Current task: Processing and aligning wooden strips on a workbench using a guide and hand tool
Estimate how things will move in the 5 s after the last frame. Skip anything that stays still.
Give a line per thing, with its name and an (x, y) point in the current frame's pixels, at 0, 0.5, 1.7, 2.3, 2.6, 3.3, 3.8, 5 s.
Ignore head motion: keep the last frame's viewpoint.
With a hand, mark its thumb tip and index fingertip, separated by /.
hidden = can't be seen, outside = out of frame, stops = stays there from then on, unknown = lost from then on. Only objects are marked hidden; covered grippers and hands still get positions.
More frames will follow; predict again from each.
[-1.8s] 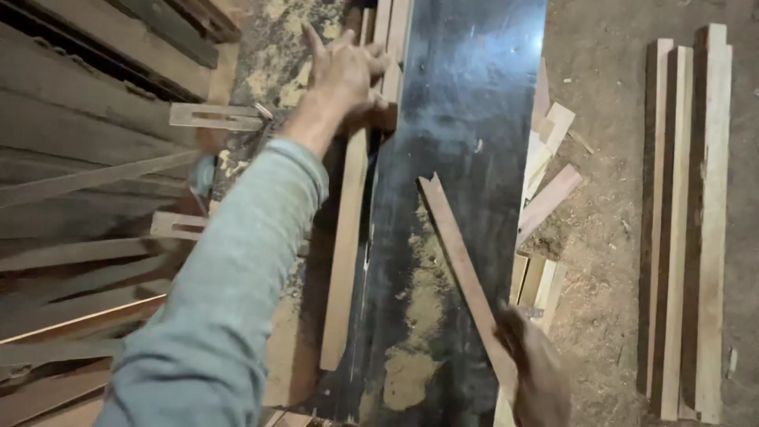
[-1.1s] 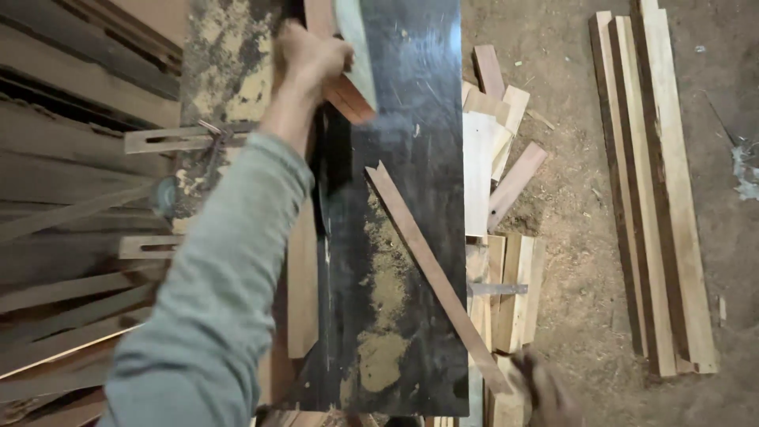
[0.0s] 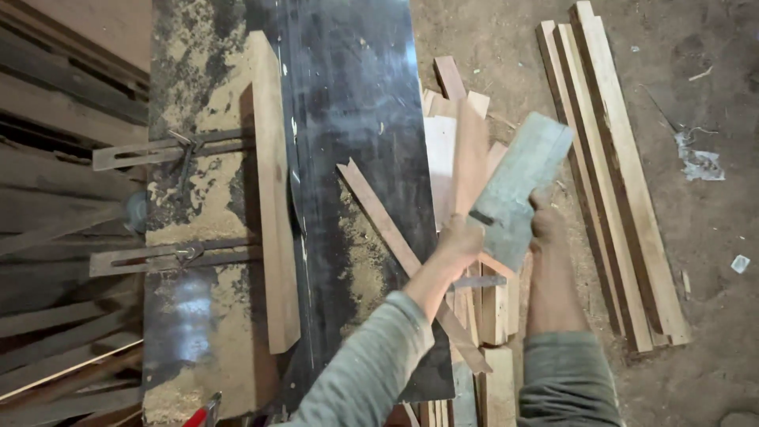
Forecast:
reddish wooden board with a blue-grey face: (519, 192) (563, 318) outside (313, 387) (307, 368) (310, 336) (303, 336) (291, 315)
thin pinkish wooden offcut: (470, 164) (440, 205) hidden hidden hidden hidden hidden hidden
left hand: (487, 236)/(478, 232) outside outside outside outside outside outside outside
right hand: (524, 185)/(521, 191) (587, 380)/(554, 372) (297, 413)/(298, 392) (302, 356)/(306, 346) (296, 338)/(303, 352) (301, 298)/(308, 298) (306, 284)/(310, 301) (284, 308)/(321, 281)

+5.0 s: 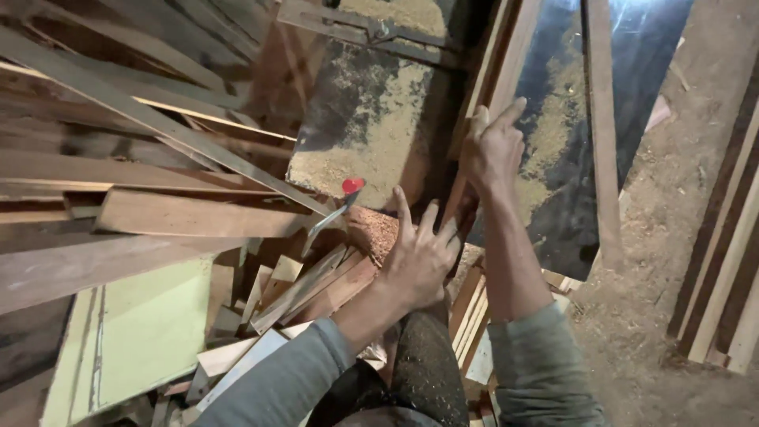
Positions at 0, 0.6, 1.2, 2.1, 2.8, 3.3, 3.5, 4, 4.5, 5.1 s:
reddish wooden board with a blue-grey face: (496, 113) (493, 94) (496, 91) (509, 59) (514, 39) (519, 15) outside outside outside outside
left hand: (435, 266)/(451, 244) (452, 263)/(463, 227) (467, 224)/(467, 221) (465, 205)/(464, 202) (455, 198)/(468, 196) (467, 187)/(481, 166) (470, 178)/(483, 159) (477, 150)/(486, 143) (472, 142)/(488, 132) (484, 124)/(500, 107)
right hand: (479, 110)/(521, 101) (491, 88)/(529, 80) (499, 67)/(551, 50) (506, 41)/(558, 25) (511, 22)/(563, 4) (516, 6)/outside (515, 2)/outside (510, 14)/outside outside outside

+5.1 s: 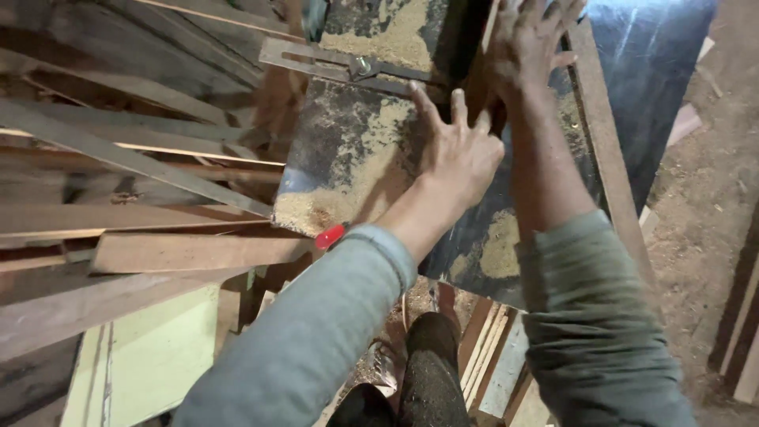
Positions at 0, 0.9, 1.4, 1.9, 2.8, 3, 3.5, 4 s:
reddish wooden board with a blue-grey face: (503, 18) (509, 42) (511, 35) (517, 19) (522, 7) outside outside outside
notched wooden push stick: (608, 160) (608, 160) (608, 160) (605, 154) (555, 150) (566, 137) (579, 118) (577, 102)
left hand: (472, 165)/(491, 145) (481, 161)/(505, 75) (476, 132)/(507, 71) (487, 134)/(516, 45) (492, 116)/(524, 21) (498, 104)/(518, 30) (503, 88)/outside (505, 71)/outside
right hand: (509, 0)/outside (636, 222)/(664, 202) (636, 239)/(663, 221) (607, 231)/(607, 213) (570, 228)/(566, 203) (584, 214)/(577, 197) (596, 196)/(585, 180) (591, 189)/(578, 174)

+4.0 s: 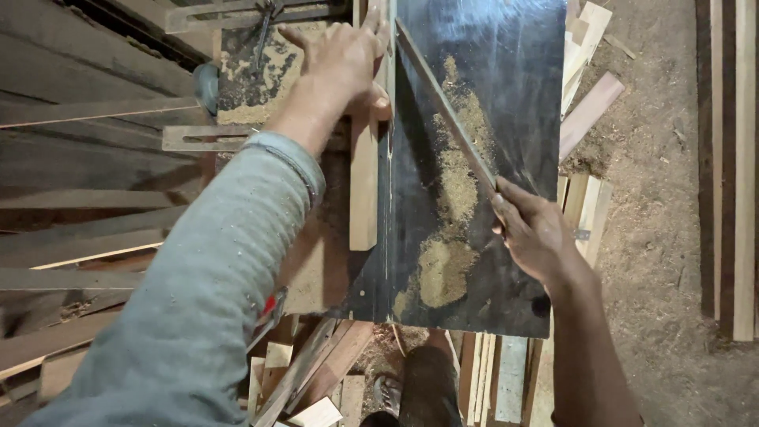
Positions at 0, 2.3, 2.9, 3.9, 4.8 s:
reddish wooden board with a blue-grey face: (381, 14) outside (543, 355) (383, 285) (381, 238)
notched wooden push stick: (457, 128) (526, 134) hidden (523, 159) (523, 159)
left hand: (390, 111)/(379, 9) outside outside/(420, 376) (389, 398)/(376, 353) (389, 354)/(370, 325)
right hand: (497, 204)/(486, 189) (532, 134)/(613, 87) (520, 374)/(526, 347) (380, 245)/(391, 236) (375, 201)/(383, 192)

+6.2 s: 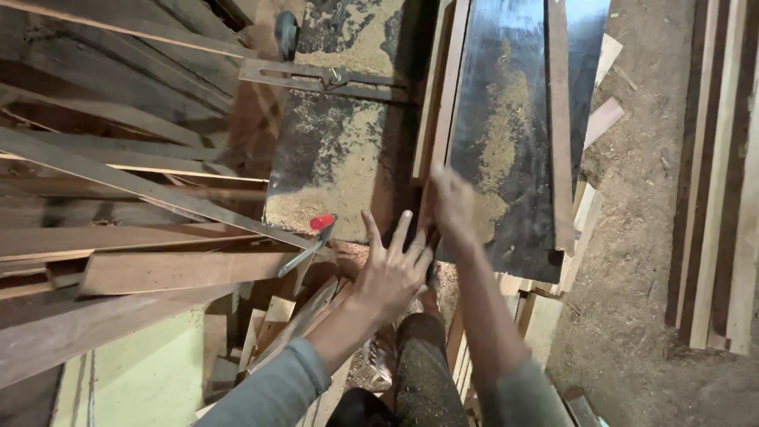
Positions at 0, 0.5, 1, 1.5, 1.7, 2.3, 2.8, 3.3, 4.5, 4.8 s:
reddish wooden board with a blue-grey face: (442, 125) (446, 111) (447, 98) (451, 85) (450, 84) (451, 63) (458, 45) (460, 39) (464, 3) outside
left hand: (421, 288)/(428, 247) (424, 269)/(429, 234) (426, 256)/(434, 224) (427, 242)/(432, 213) (428, 233)/(434, 206) (425, 211)/(429, 200) (421, 205)/(429, 187) (421, 188)/(437, 160) (445, 157)/(454, 106) (445, 143)/(455, 96)
right hand: (428, 173)/(423, 195) (433, 149)/(433, 152) (439, 146)/(432, 152) (434, 127)/(432, 134) (438, 125)/(435, 137) (435, 141)/(433, 166) (445, 124)/(438, 144) (447, 115)/(434, 134) (509, 198)/(497, 214) (545, 192)/(526, 210)

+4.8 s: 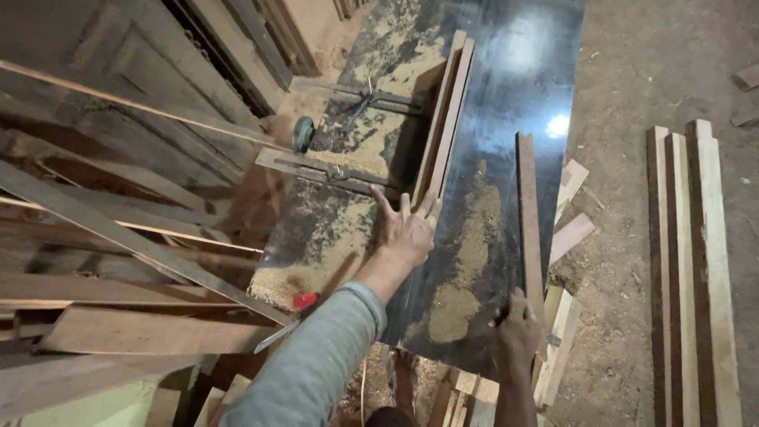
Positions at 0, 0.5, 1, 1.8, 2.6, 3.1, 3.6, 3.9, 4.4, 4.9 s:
reddish wooden board with a blue-grey face: (449, 125) (451, 116) (455, 102) (455, 95) (459, 80) (460, 73) (465, 62) (472, 39) (480, 11) (524, 0)
left hand: (429, 237)/(440, 199) (427, 227)/(444, 189) (439, 219)/(446, 177) (433, 196)/(451, 161) (442, 182)/(454, 144) (448, 182)/(456, 134) (450, 163)/(459, 117) (462, 140)/(459, 94) (467, 82)/(473, 56) (512, 50)/(513, 50)
right hand: (518, 292)/(501, 307) (516, 289)/(525, 289) (509, 291)/(531, 283) (511, 290)/(527, 283) (514, 291)/(526, 285) (512, 293)/(526, 284) (513, 297)/(527, 287) (512, 286)/(514, 283) (505, 307)/(528, 290) (512, 292)/(526, 278)

